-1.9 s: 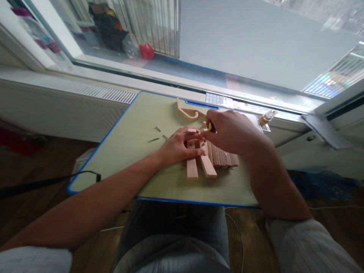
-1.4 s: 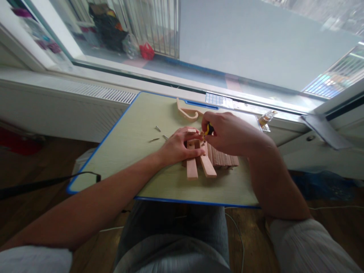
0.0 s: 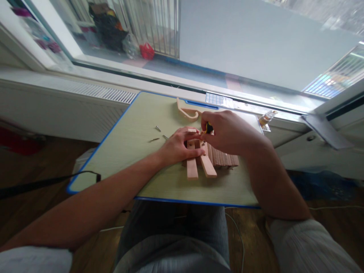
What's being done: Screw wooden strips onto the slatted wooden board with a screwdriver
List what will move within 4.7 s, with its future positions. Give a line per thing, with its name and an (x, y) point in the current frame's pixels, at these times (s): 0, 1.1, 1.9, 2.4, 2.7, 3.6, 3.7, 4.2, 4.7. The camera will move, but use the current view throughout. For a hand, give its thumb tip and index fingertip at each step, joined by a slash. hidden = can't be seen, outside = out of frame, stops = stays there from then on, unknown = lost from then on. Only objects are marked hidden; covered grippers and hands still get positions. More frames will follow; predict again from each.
right hand: (204, 134)/(204, 132) (212, 140)/(204, 136) (201, 132)/(206, 131) (208, 140)/(203, 134) (209, 137)/(204, 133) (204, 135)/(207, 127) (205, 134)/(207, 129) (204, 130)/(206, 130) (211, 137)/(205, 133)

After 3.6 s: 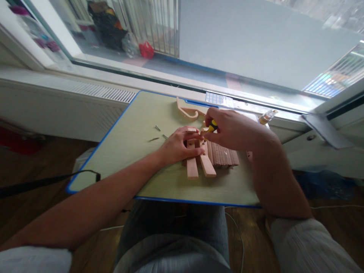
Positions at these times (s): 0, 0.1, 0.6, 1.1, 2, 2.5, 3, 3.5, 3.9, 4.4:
right hand: (204, 134)/(207, 126) (205, 133)/(207, 128) (204, 129)/(206, 130) (211, 136)/(205, 132) (202, 132)/(209, 129) (210, 134)/(212, 131) (205, 131)/(215, 131) (207, 136)/(207, 126) (208, 134)/(210, 129) (203, 130)/(212, 130)

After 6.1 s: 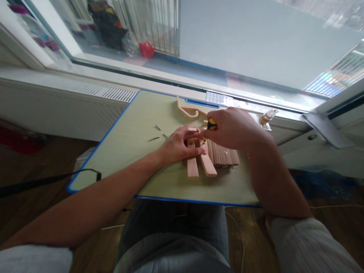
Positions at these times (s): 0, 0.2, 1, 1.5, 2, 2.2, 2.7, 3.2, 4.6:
right hand: (202, 130)/(211, 130) (202, 134)/(210, 129) (202, 130)/(213, 128) (204, 133)/(211, 128) (209, 135)/(211, 131) (208, 135)/(212, 132) (205, 133)/(212, 131) (204, 133)/(212, 131) (210, 134)/(208, 126)

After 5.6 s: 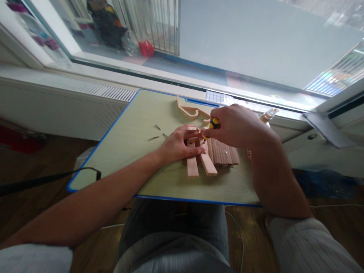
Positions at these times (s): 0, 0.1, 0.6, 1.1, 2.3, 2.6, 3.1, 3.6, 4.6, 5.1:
yellow and black screwdriver: (214, 124) (214, 124) (210, 121) (235, 138) (234, 130) (236, 130) (235, 130) (237, 131) (229, 134) (230, 134)
small metal screw: hidden hidden hidden hidden hidden hidden (196, 140) (206, 147) (209, 149) (208, 153)
left hand: (204, 152)/(201, 136) (204, 152)/(201, 136) (204, 151)/(201, 136) (205, 158)/(204, 141) (165, 135)/(168, 136) (168, 132)/(165, 134) (192, 145)/(197, 139) (202, 150)/(207, 146) (204, 152)/(211, 152) (207, 154)/(210, 153)
right hand: (205, 131)/(214, 129) (205, 130)/(215, 129) (204, 127)/(210, 126) (230, 131)/(239, 141) (231, 122)/(237, 130) (232, 123)/(239, 131) (230, 125)/(237, 131) (231, 126)/(239, 131) (221, 132)/(229, 135) (223, 130)/(230, 135)

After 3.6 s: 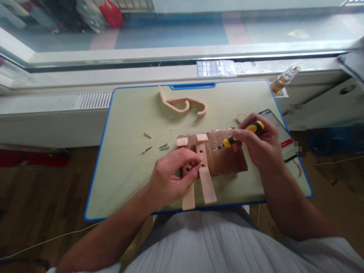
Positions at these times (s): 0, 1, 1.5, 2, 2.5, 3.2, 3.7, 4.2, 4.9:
yellow and black screwdriver: (239, 136) (229, 140) (231, 141) (227, 158) (219, 160) (217, 157) (212, 146) (214, 129) (210, 131)
left hand: (197, 167)/(202, 164) (201, 166)/(210, 166) (205, 166)/(209, 165) (205, 167)/(207, 168) (205, 167)/(205, 171) (205, 167)/(205, 171) (203, 162)/(203, 164) (199, 150)/(202, 151) (201, 148)/(203, 148)
right hand: (231, 132)/(242, 136) (217, 139)/(229, 142) (220, 136)/(230, 141) (215, 159)/(227, 160) (207, 167)/(216, 164) (201, 159)/(223, 163) (195, 151)/(206, 155) (196, 131)/(208, 137) (188, 136)/(206, 140)

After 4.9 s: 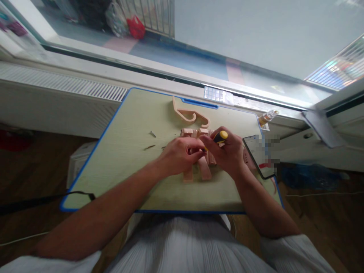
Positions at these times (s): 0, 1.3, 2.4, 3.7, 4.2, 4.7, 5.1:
right hand: (202, 139)/(213, 146) (204, 146)/(215, 139) (201, 145)/(214, 142) (200, 150)/(211, 138) (206, 148)/(204, 138) (199, 152)/(210, 140) (204, 150)/(208, 135)

